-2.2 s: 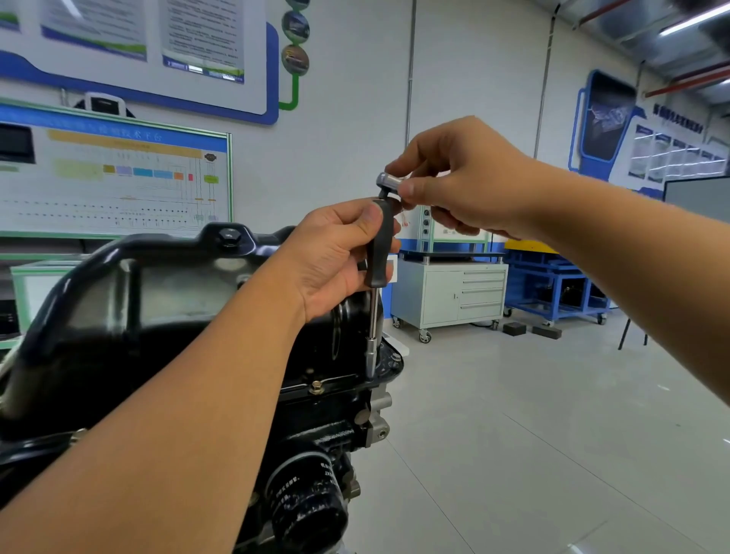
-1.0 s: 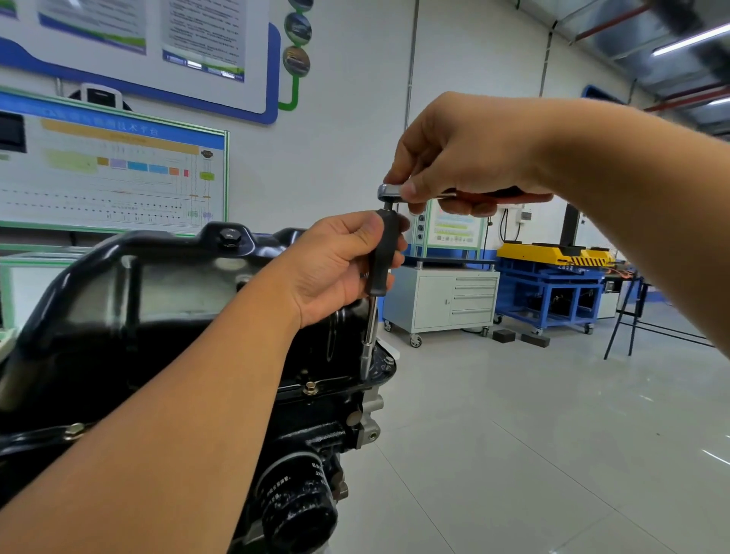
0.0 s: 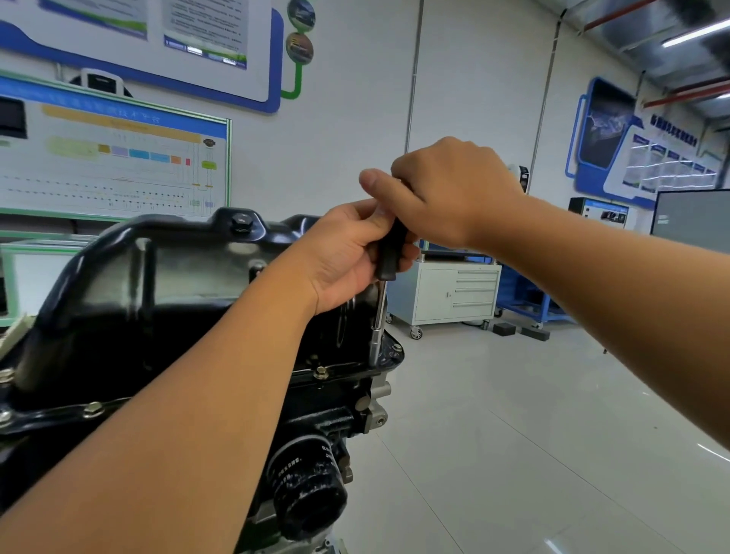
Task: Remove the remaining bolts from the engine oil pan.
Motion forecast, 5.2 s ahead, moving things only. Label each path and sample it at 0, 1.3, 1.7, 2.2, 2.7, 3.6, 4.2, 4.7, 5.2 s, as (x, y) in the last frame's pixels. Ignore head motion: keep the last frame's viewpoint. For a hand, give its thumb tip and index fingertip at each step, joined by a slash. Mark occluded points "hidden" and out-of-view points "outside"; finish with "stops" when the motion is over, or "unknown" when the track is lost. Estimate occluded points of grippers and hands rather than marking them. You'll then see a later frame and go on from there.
red-handled ratchet wrench: hidden (465, 200) (459, 200) (470, 200) (417, 187) (451, 248) (412, 411) (420, 373) (422, 366)
left hand: (397, 207)/(415, 222) (417, 253)/(409, 218) (406, 241)/(400, 221) (402, 233)/(408, 205) (401, 217)/(403, 204) (403, 228)/(399, 191) (401, 218)/(384, 200) (390, 203)/(419, 194) (397, 206)/(412, 197)
right hand: (367, 167)/(418, 204) (413, 203)/(427, 211) (411, 208)/(407, 205) (407, 202)/(394, 172) (414, 186)/(390, 168) (426, 212)/(404, 185) (377, 344)/(391, 365) (365, 336)/(381, 355) (370, 324)/(385, 347)

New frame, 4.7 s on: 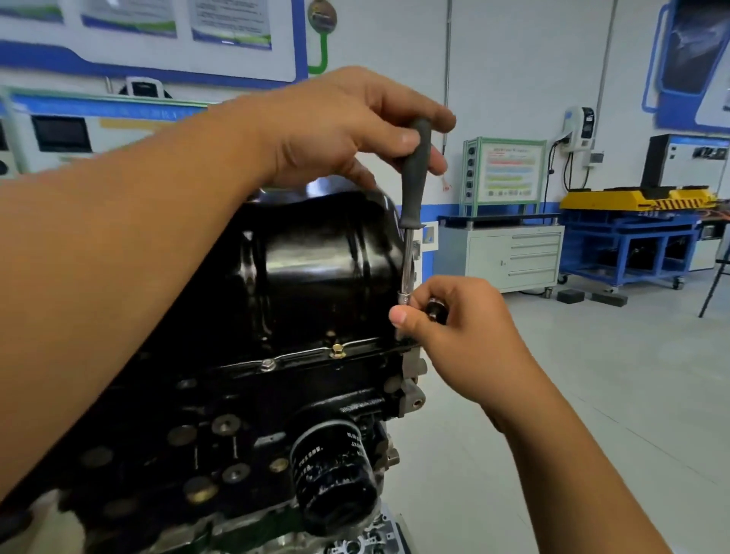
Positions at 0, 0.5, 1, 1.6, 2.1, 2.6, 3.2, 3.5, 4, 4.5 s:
black-handled socket driver: (409, 227) (409, 228) (410, 229) (405, 227) (404, 228) (403, 228) (400, 227) (393, 227) (400, 228) (399, 226)
red-handled ratchet wrench: (459, 348) (461, 340) (442, 313) (449, 319) (446, 326) stops
left hand: (404, 138)/(442, 124) (414, 141)/(432, 127) (408, 145)/(424, 124) (411, 134)/(411, 136) (414, 143)/(414, 132) (413, 143)/(410, 134) (412, 137)/(424, 131) (415, 131)/(407, 138) stops
right hand: (389, 307)/(409, 329) (393, 292)/(413, 319) (389, 288)/(415, 322) (391, 301)/(411, 322) (387, 311)/(412, 328) (387, 316)/(414, 334) (388, 311)/(409, 334) (380, 316)/(410, 333) (381, 312)/(407, 328) (383, 311)/(407, 327)

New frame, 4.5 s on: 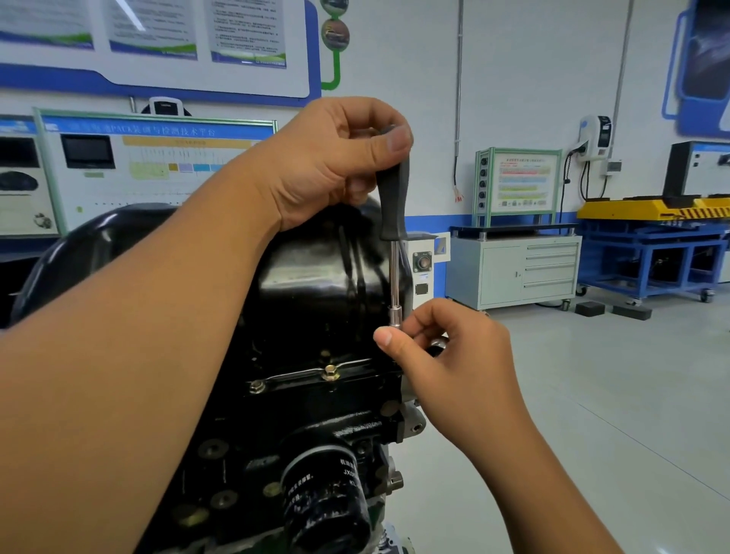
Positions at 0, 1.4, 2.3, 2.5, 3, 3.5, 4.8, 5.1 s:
left hand: (403, 140)/(403, 147) (405, 144)/(403, 144) (402, 148)/(406, 148) (399, 150)/(416, 140) (399, 154)/(418, 136) (400, 154)/(412, 138) (399, 154)/(412, 141) (400, 153)/(418, 138)
right hand: (377, 329)/(402, 347) (380, 328)/(410, 351) (377, 331)/(406, 348) (384, 327)/(402, 350) (385, 328)/(406, 353) (378, 339)/(406, 360) (376, 345)/(406, 333) (372, 346)/(405, 329)

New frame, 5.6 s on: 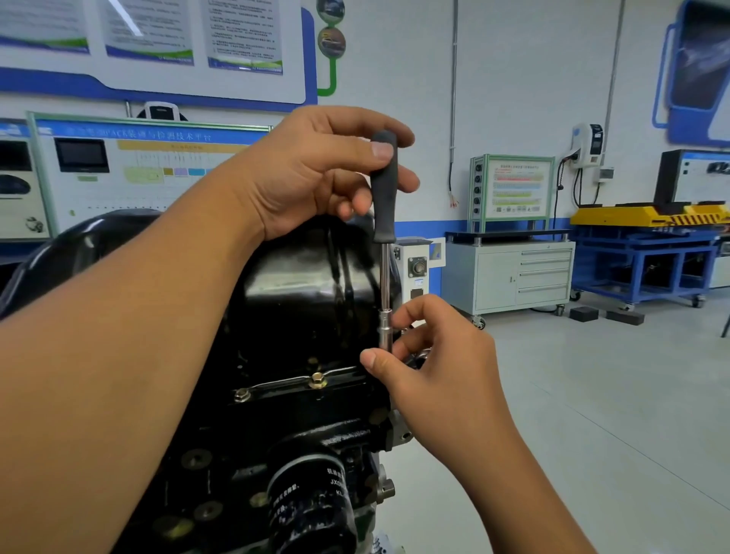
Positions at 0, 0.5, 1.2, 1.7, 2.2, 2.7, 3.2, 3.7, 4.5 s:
right hand: (361, 352)/(392, 335) (361, 353)/(396, 339) (369, 355)/(394, 336) stops

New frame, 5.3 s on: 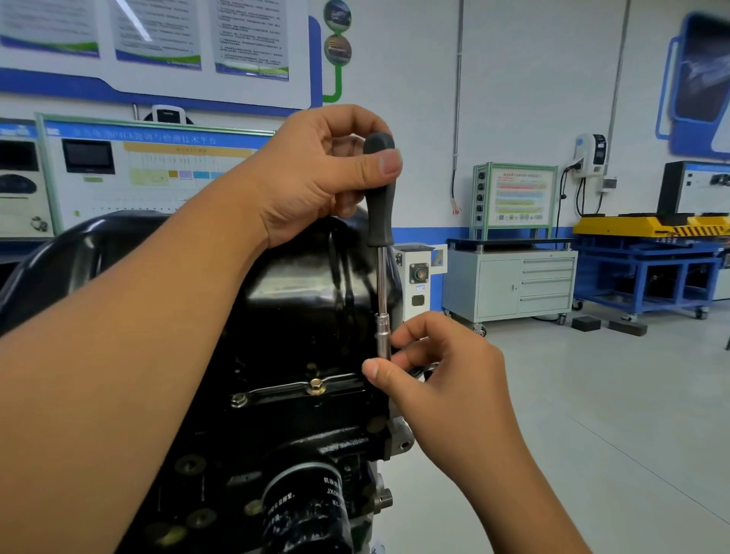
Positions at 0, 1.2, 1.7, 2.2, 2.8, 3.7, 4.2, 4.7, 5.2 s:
red-handled ratchet wrench: (422, 372) (460, 425) (460, 424) (425, 370) (420, 368) (414, 370) stops
left hand: (398, 163)/(389, 149) (390, 164)/(409, 143) (398, 158)/(412, 141) (405, 159)/(392, 151) (403, 171)/(399, 146) (403, 171)/(400, 154) (399, 168)/(397, 157) (399, 171)/(399, 156) (399, 173)/(393, 152)

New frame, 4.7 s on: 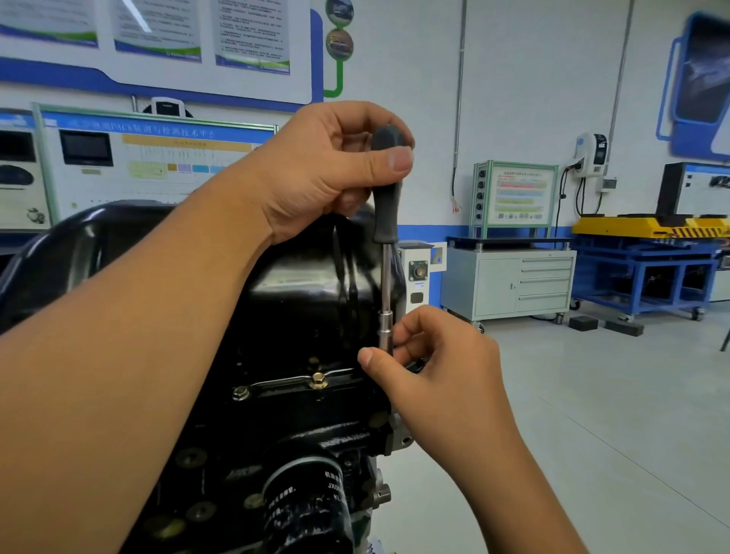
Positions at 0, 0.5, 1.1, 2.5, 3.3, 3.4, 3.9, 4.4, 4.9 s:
black-handled socket driver: (386, 243) (388, 244) (388, 243) (389, 241) (390, 220) (397, 215) (389, 221) (387, 226) (390, 231)
red-handled ratchet wrench: (416, 366) (416, 366) (419, 364) hidden (474, 417) (478, 414) (478, 414) (485, 412) (483, 441)
left hand: (405, 163)/(406, 148) (406, 165)/(400, 144) (410, 162)/(407, 141) (403, 159)/(400, 144) (385, 134)/(362, 127) (381, 136)/(359, 126) (385, 144)/(364, 132) (387, 144)/(366, 135) (391, 149)/(372, 141)
right hand: (360, 349)/(394, 356) (363, 352)/(393, 357) (360, 352)/(393, 357) (371, 349)/(393, 354) (405, 325)/(423, 315) (437, 307)/(451, 303) (425, 326)/(433, 329) (411, 342)/(421, 346) (403, 334)/(404, 342)

